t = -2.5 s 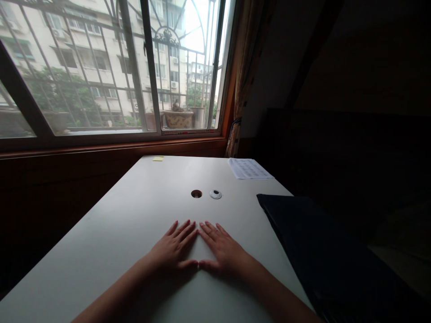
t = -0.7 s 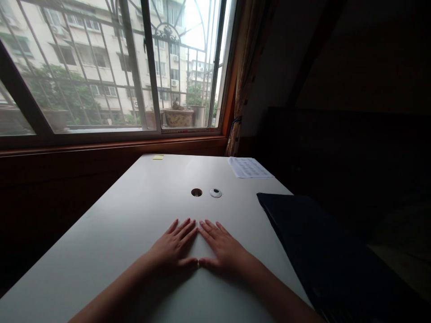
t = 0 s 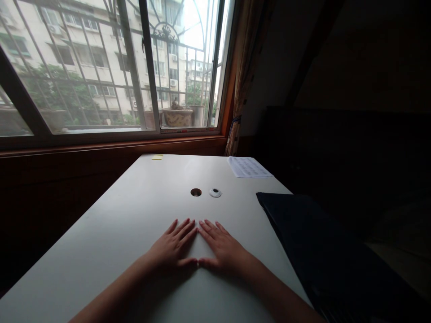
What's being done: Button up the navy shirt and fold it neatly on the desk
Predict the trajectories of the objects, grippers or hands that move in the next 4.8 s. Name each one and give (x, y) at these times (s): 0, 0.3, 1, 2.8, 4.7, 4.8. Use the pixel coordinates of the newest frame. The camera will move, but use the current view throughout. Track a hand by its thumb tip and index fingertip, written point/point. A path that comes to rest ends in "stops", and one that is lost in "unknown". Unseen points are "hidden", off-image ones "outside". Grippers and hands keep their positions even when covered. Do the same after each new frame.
navy button-up shirt: (329, 249) (329, 249) (329, 249) (206, 224) (205, 254) (210, 250)

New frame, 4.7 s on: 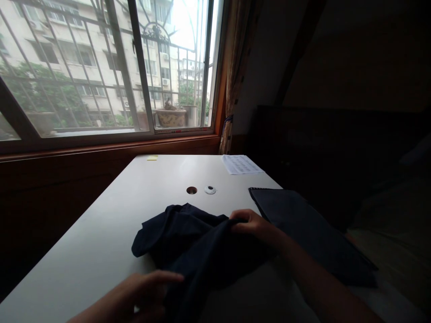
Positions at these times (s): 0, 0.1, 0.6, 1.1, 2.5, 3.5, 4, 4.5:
navy button-up shirt: (202, 247) (206, 243) (237, 224) (231, 223) (193, 274) (189, 248) (181, 259) (190, 268)
left hand: (157, 310)/(174, 281) (160, 276)/(171, 244) (206, 260)/(207, 221) (189, 200)/(183, 210) unknown
right hand: (231, 229)/(230, 227) (238, 207)/(238, 207) (255, 180)/(249, 182) (254, 194)/(253, 191) (225, 217)/(225, 207) (259, 186)/(258, 184) (220, 229)/(215, 223) (222, 214)/(221, 213)

